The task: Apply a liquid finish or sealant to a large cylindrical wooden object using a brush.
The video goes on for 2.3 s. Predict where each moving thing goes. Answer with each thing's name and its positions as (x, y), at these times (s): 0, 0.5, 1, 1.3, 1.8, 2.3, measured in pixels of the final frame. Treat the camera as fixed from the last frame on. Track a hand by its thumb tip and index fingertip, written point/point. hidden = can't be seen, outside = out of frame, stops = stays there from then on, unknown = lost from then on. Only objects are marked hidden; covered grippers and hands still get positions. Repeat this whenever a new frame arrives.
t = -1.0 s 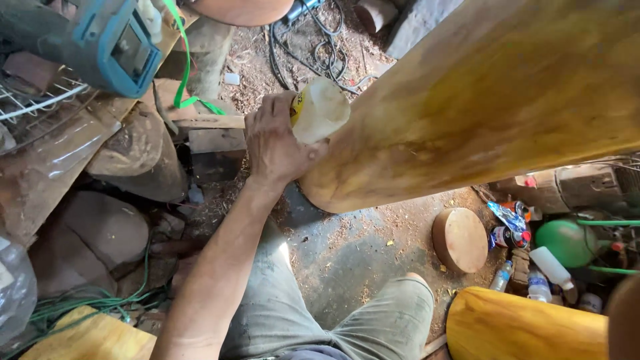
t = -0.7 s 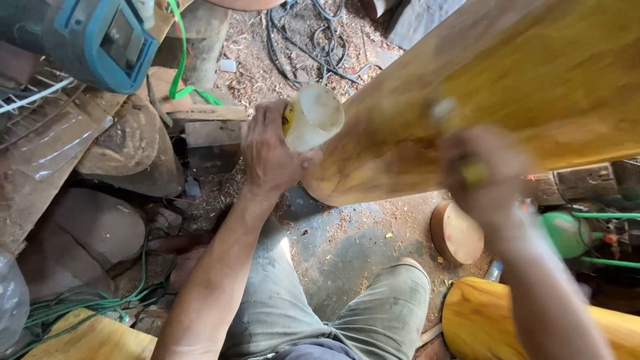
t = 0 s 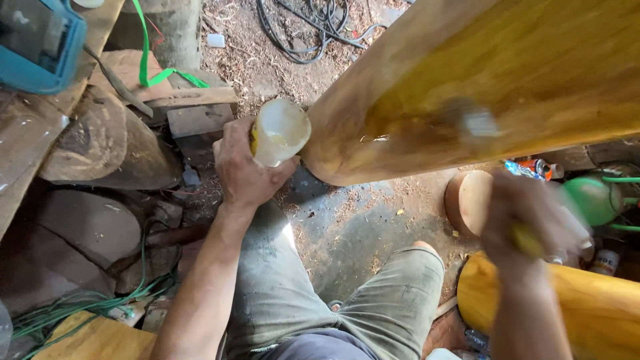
translucent plastic cup with yellow label: (279, 132) (286, 144) (281, 146) (278, 146) (269, 144) (260, 146)
yellow-handled paintbrush: (496, 165) (479, 183) (468, 170) (344, 173) (329, 156) (327, 177)
left hand: (295, 156)/(257, 117) (299, 166)/(267, 129) (298, 166)/(264, 132) (293, 168)/(260, 133) (282, 164)/(248, 133) (278, 162)/(237, 134)
right hand: (479, 200)/(484, 184) (472, 205)/(474, 198) (451, 196)/(456, 192) (353, 193)/(347, 185) (332, 178)/(329, 171) (331, 197)/(327, 190)

